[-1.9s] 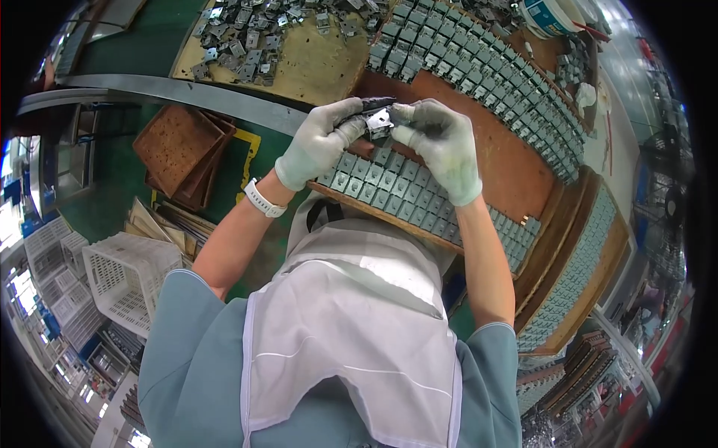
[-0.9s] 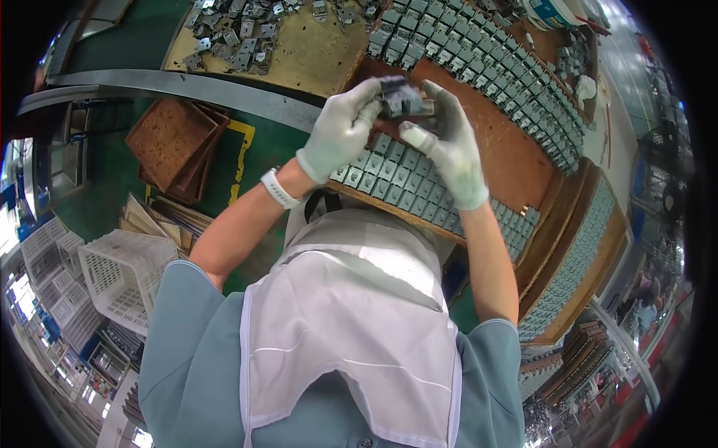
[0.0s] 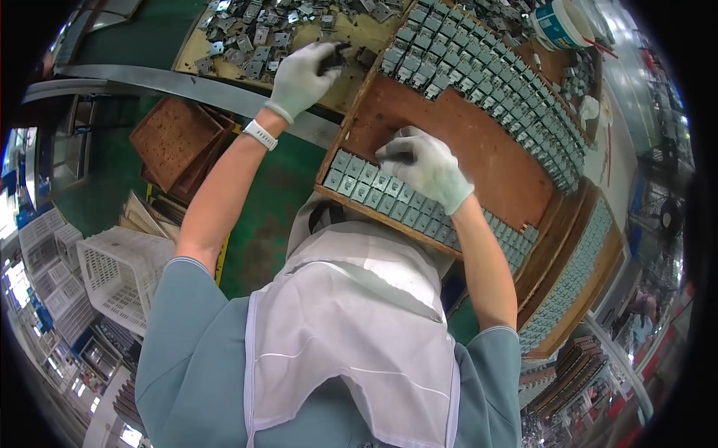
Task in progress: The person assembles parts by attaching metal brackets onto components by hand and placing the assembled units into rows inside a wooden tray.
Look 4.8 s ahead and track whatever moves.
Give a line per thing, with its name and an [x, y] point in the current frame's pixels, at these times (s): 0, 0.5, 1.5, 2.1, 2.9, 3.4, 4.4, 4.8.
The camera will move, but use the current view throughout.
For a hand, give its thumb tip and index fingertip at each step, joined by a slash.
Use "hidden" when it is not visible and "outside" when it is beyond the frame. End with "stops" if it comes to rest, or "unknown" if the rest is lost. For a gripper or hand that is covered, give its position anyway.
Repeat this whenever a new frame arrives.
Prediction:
metal latch body: [385, 153] [381, 147] [418, 121] [401, 137] [421, 130] [449, 96] stops
shiny metal bracket: hidden [334, 54] [388, 119] [390, 135] [413, 128] [449, 96] stops
metal latch body: hidden hidden [402, 169] [402, 169] [402, 169] [402, 169] [395, 140] [415, 115]
shiny metal bracket: hidden hidden hidden hidden hidden hidden [329, 60] [386, 112]
left hand: [335, 69]/[341, 45] [335, 65]/[336, 44] [371, 113]/[376, 102] [374, 127]/[383, 117] [393, 129]/[407, 116] [343, 58]/[360, 35] [327, 69]/[330, 41] [378, 110]/[394, 92]
right hand: [390, 162]/[384, 156] [387, 148]/[373, 139] [416, 134]/[420, 111] [403, 155]/[416, 147] [411, 155]/[424, 122] [438, 107]/[463, 73] [395, 145]/[385, 129] [418, 131]/[419, 101]

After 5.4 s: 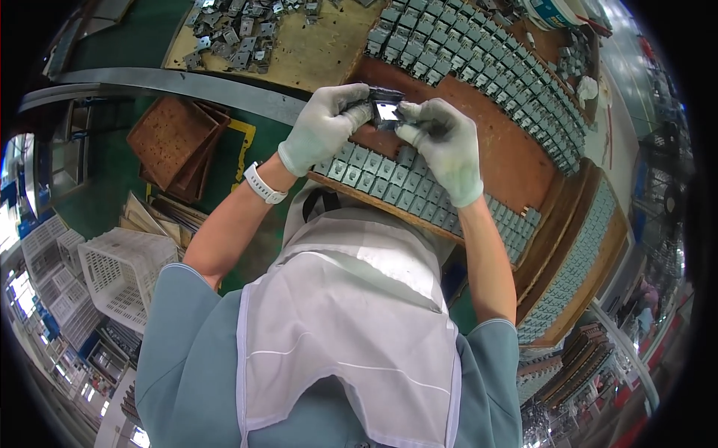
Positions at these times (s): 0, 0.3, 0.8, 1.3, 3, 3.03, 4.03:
metal latch body: [398, 113] [405, 123] [461, 93] [446, 84] [446, 84] [446, 84] hidden
shiny metal bracket: [386, 111] [398, 122] [461, 93] [446, 84] [446, 84] [446, 84] hidden
metal latch body: [406, 156] [406, 156] [406, 156] [406, 156] [407, 108] [407, 109] [456, 108]
shiny metal bracket: hidden hidden hidden hidden [391, 108] [392, 109] [454, 108]
left hand: [372, 108]/[382, 100] [382, 121]/[395, 111] [381, 95]/[395, 72] [369, 7]/outside [374, 103]/[386, 93] [374, 103]/[385, 94] [406, 116]/[427, 93]
right hand: [398, 133]/[407, 113] [396, 143]/[419, 124] [444, 102]/[472, 75] [411, 140]/[407, 127] [410, 120]/[411, 99] [410, 122]/[412, 102] [437, 115]/[468, 90]

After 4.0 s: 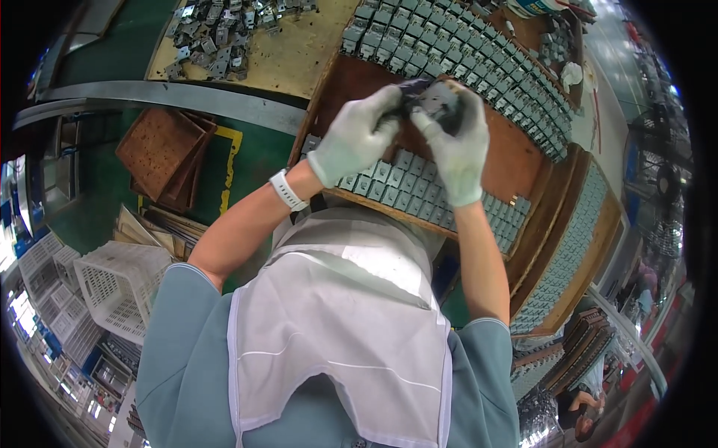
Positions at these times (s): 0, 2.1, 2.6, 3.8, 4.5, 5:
metal latch body: [439, 102] [446, 82] [446, 82] [446, 82] hidden hidden
shiny metal bracket: [435, 102] [446, 82] [446, 82] [446, 82] hidden hidden
metal latch body: [404, 159] [404, 104] [399, 108] [396, 120] [407, 132] [443, 115]
shiny metal bracket: hidden [365, 92] [374, 110] [386, 120] [399, 130] [439, 115]
left hand: [388, 113]/[408, 89] [354, 83]/[362, 72] [353, 86]/[381, 89] [368, 114]/[379, 108] [382, 118]/[395, 111] [402, 119]/[422, 95]
right hand: [420, 111]/[450, 83] [408, 118]/[405, 89] [397, 124]/[398, 98] [399, 137]/[404, 127] [401, 152]/[416, 128] [423, 123]/[451, 100]

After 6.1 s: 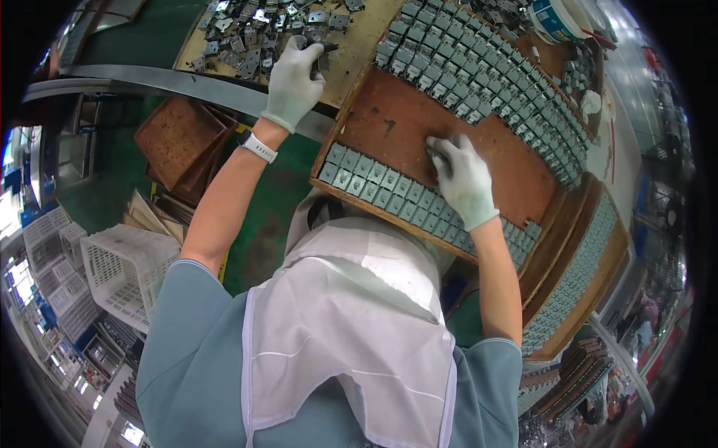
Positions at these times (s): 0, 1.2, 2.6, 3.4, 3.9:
metal latch body: [438, 157] [426, 136] [492, 123] hidden hidden
shiny metal bracket: [317, 54] [413, 136] [490, 122] hidden hidden
metal latch body: hidden [445, 188] [445, 188] [447, 157] [449, 128]
shiny metal bracket: hidden hidden hidden [301, 52] [374, 75]
left hand: [319, 69]/[326, 42] [392, 129]/[402, 116] [425, 145]/[443, 133] [312, 63]/[310, 48] [373, 75]/[378, 52]
right hand: [440, 159]/[433, 146] [427, 152]/[432, 138] [477, 124]/[502, 98] [446, 162]/[441, 148] [444, 143]/[444, 119]

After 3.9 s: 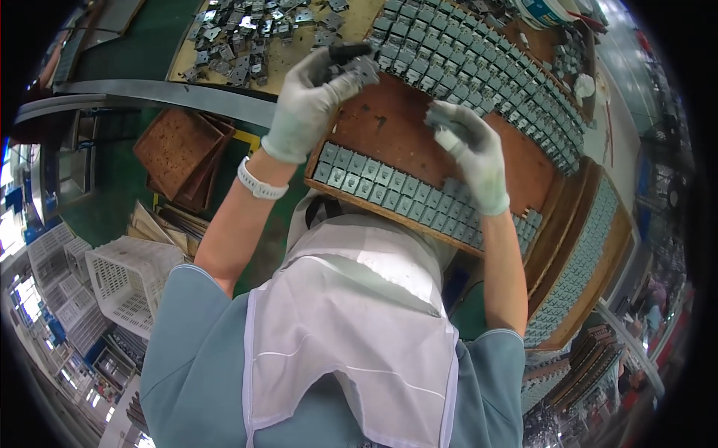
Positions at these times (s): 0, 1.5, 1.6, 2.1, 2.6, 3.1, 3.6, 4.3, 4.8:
metal latch body: [438, 119] [456, 127] [469, 133] hidden hidden hidden hidden hidden hidden
shiny metal bracket: [359, 72] [449, 128] [464, 133] hidden hidden hidden hidden hidden hidden
metal latch body: [452, 187] [452, 187] [452, 187] [452, 187] [452, 185] [464, 161] [450, 135] [436, 155] [471, 147]
shiny metal bracket: hidden hidden hidden hidden hidden [338, 36] [421, 133] [417, 151] [454, 139]
left hand: [357, 72]/[361, 49] [433, 114]/[438, 109] [437, 122]/[445, 117] [328, 41]/[316, 31] [320, 52]/[316, 36] [339, 39]/[348, 12] [407, 127]/[420, 113] [401, 139]/[413, 130] [436, 138]/[455, 121]
right hand: [435, 134]/[433, 111] [425, 145]/[464, 118] [447, 138]/[480, 118] [491, 148]/[504, 116] [454, 186]/[450, 172] [448, 155]/[450, 144] [441, 148]/[444, 125] [426, 163]/[445, 145] [432, 160]/[460, 131]

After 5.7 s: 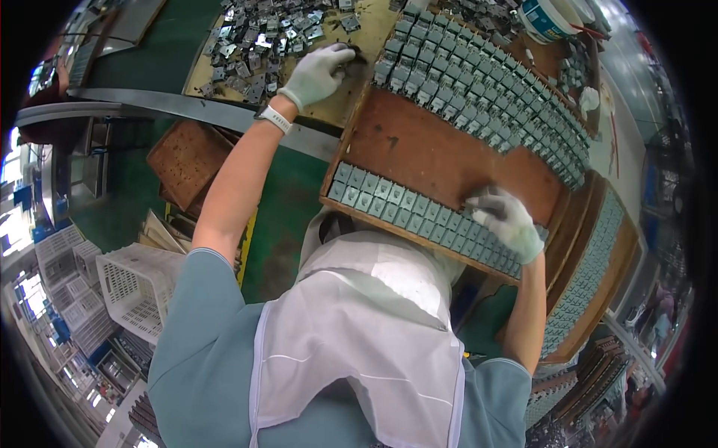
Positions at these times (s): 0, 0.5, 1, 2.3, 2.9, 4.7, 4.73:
metal latch body: [469, 197] [468, 185] [457, 150] [457, 148] [518, 148] hidden hidden
shiny metal bracket: hidden [341, 51] [417, 138] [449, 147] [518, 148] hidden hidden
metal latch body: hidden hidden hidden hidden [479, 209] [479, 192] [478, 190]
left hand: [342, 70]/[355, 52] [351, 56]/[347, 37] [402, 121]/[424, 119] [432, 150]/[445, 141] [410, 149]/[427, 141] [340, 66]/[336, 51] [341, 66]/[337, 51]
right hand: [475, 219]/[471, 202] [468, 191]/[462, 180] [456, 159]/[455, 137] [449, 164]/[458, 138] [507, 157]/[527, 135] [469, 189]/[467, 177] [468, 188]/[465, 177]

